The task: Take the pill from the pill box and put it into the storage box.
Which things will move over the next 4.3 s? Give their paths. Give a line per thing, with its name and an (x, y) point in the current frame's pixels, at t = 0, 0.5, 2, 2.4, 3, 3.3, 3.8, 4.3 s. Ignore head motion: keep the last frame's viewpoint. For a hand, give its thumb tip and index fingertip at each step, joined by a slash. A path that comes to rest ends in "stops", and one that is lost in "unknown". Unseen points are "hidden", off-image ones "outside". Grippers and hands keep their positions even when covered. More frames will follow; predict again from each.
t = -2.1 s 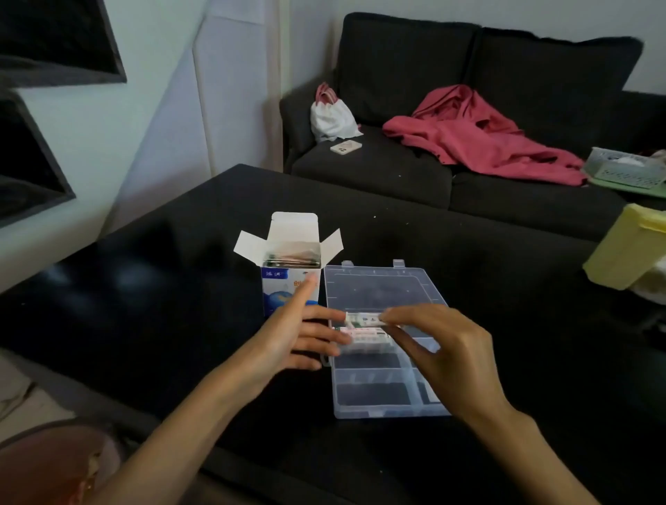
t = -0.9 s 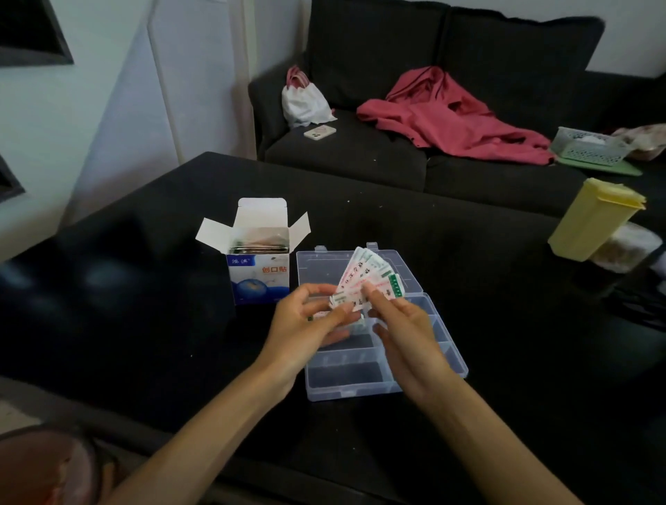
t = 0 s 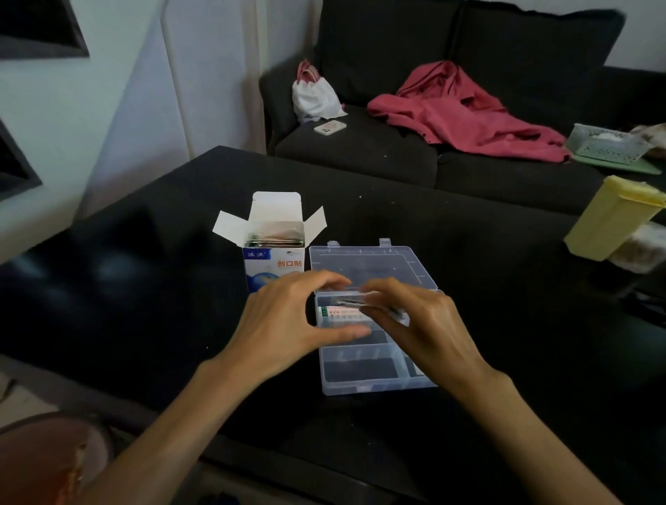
bunch of wrapped adhesive bandages: (364, 304) (355, 328) (351, 343) stops
bunch of wrapped adhesive bandages: hidden hidden hidden hidden (269, 212) (320, 255) (332, 296) (349, 305)
left hand: (366, 327)/(355, 279) (346, 318)/(347, 311) (284, 260)/(296, 256) (242, 256)/(239, 222) (247, 259)/(236, 224) (257, 237)/(288, 262) (327, 290)/(336, 281) (350, 315)/(350, 289)
right hand: (362, 313)/(358, 291) (365, 321)/(352, 312) (349, 268)/(349, 268) (271, 237)/(276, 228) (277, 206)/(276, 199) (318, 262)/(313, 263) (342, 312)/(334, 292) (376, 315)/(352, 295)

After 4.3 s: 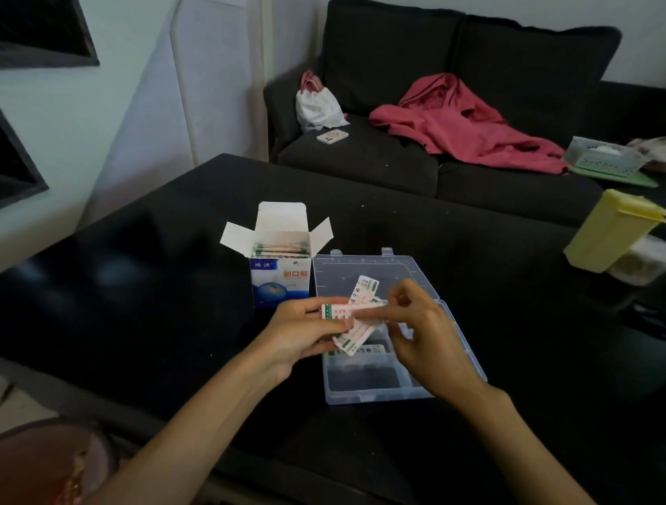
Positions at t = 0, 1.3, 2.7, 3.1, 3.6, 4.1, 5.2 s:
bunch of wrapped adhesive bandages: (355, 314) (365, 325) (357, 349) (356, 351) (355, 350) (364, 352) (363, 351)
left hand: (355, 324)/(356, 299) (354, 302)/(355, 290) (344, 335)/(353, 323) (341, 338)/(347, 331) (334, 336)/(350, 329) (348, 344)/(349, 339) (347, 338)/(357, 342)
right hand: (380, 325)/(357, 305) (367, 323)/(367, 307) (369, 340)/(360, 332) (366, 337)/(372, 325) (361, 341)/(370, 330) (383, 338)/(379, 334) (374, 338)/(383, 330)

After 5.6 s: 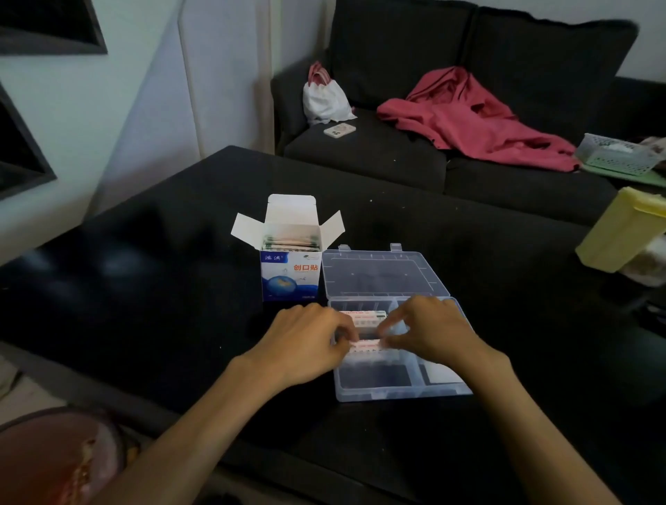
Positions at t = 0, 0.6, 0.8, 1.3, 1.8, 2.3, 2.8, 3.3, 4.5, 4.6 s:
bunch of wrapped adhesive bandages: hidden hidden hidden (282, 237) (303, 187) (347, 301) (364, 317) (366, 321) (324, 274) (326, 276)
left hand: (353, 334)/(364, 331) (259, 259)/(260, 231) (259, 264)/(257, 228) (262, 261)/(255, 225) (262, 250)/(261, 223) (347, 285)/(356, 301) (349, 319)/(361, 313) (349, 317)/(362, 312) (307, 278)/(314, 269) (308, 279)/(316, 269)
right hand: (373, 335)/(373, 326) (294, 255)/(290, 243) (288, 247)/(290, 238) (278, 228)/(280, 217) (309, 188)/(305, 187) (364, 325)/(357, 308) (387, 301)/(378, 290) (398, 307)/(391, 294) (379, 325)/(354, 334) (379, 327)/(354, 334)

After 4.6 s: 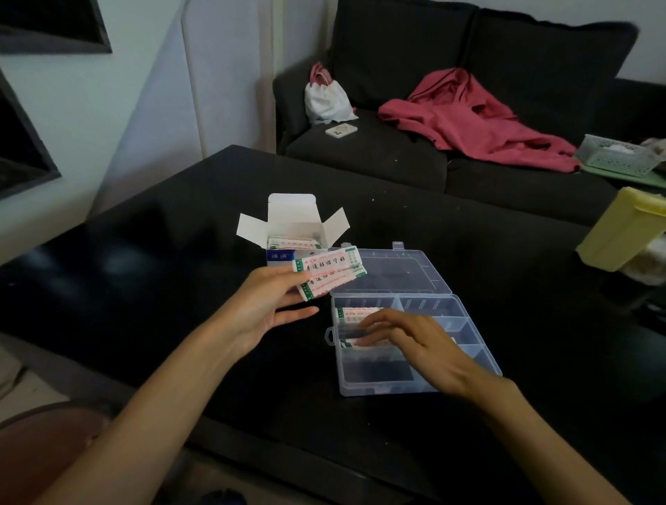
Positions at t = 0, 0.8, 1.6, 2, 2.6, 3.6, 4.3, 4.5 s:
bunch of wrapped adhesive bandages: (330, 272) (334, 276) (360, 287) (364, 288) (372, 284) (377, 355) (379, 368) (379, 372)
left hand: (312, 274)/(319, 265) (318, 278)/(325, 270) (361, 295)/(355, 278) (359, 288)/(352, 283) (356, 294)/(360, 285) (362, 357)/(371, 333) (356, 350)/(375, 344) (360, 350)/(377, 340)
right hand: (382, 322)/(357, 330) (382, 330)/(357, 331) (382, 281)/(376, 291) (396, 282)/(377, 289) (400, 276)/(388, 281) (386, 350)/(372, 333) (371, 365)/(374, 348) (388, 364)/(371, 350)

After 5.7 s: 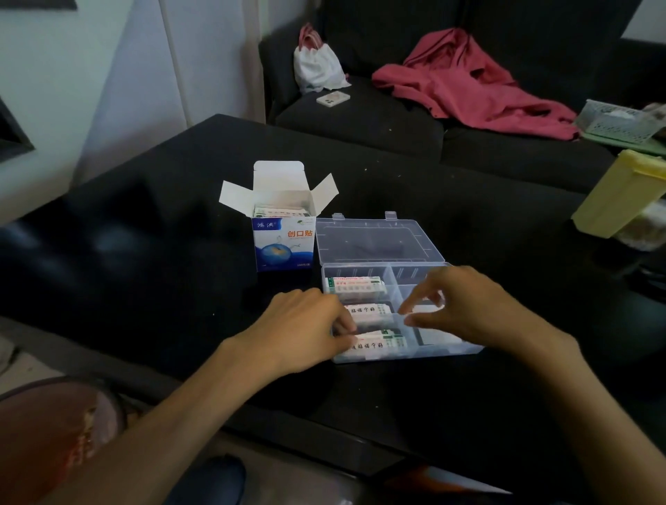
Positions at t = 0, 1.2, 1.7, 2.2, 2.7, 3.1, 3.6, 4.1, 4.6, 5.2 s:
bunch of wrapped adhesive bandages: hidden hidden hidden hidden hidden (272, 204) (318, 238) (349, 274) (370, 277) (369, 323)
left hand: (361, 333)/(364, 316) (365, 355)/(374, 318) (361, 361)/(370, 323) (263, 209)/(264, 195) (249, 227)/(243, 189) (251, 227)/(245, 189) (289, 206)/(318, 246) (344, 258)/(340, 255) (364, 279)/(361, 262) (351, 308)/(364, 297)
right hand: (394, 317)/(386, 307) (401, 335)/(399, 338) (391, 330)/(370, 324) (340, 229)/(332, 222) (286, 219)/(283, 207) (279, 201)/(274, 189) (324, 249)/(308, 232) (364, 271)/(360, 257) (386, 275)/(377, 267) (380, 320)/(365, 314)

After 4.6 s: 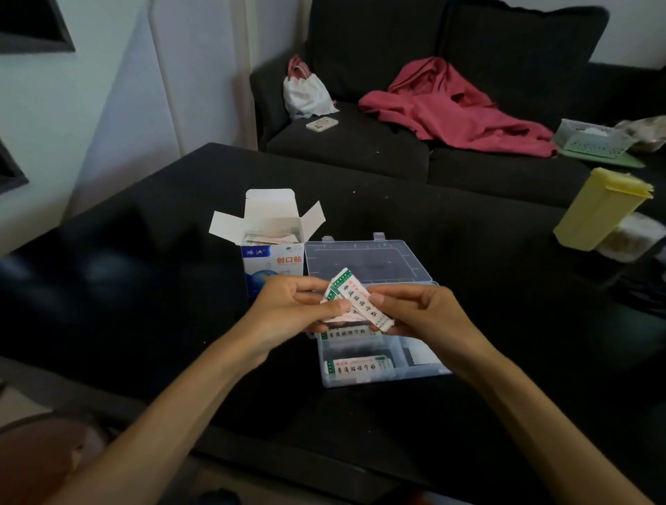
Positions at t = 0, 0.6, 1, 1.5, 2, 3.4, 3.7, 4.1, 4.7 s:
bunch of wrapped adhesive bandages: (357, 301) (359, 346) (354, 366) (360, 368) (356, 370) (357, 365) (357, 365) (357, 365) hidden
bunch of wrapped adhesive bandages: hidden hidden hidden hidden hidden (271, 211) (312, 254) (347, 323) (355, 366)
left hand: (351, 303)/(348, 286) (341, 332)/(352, 320) (351, 351)/(363, 337) (353, 353)/(356, 345) (346, 356)/(351, 347) (229, 261)/(238, 223) (266, 228)/(295, 258) (333, 327)/(337, 307) (350, 352)/(347, 339)
right hand: (372, 298)/(364, 290) (369, 342)/(355, 337) (355, 354)/(353, 340) (372, 355)/(369, 338) (369, 358)/(359, 348) (276, 217)/(275, 218) (322, 267)/(318, 259) (355, 330)/(344, 313) (367, 354)/(354, 349)

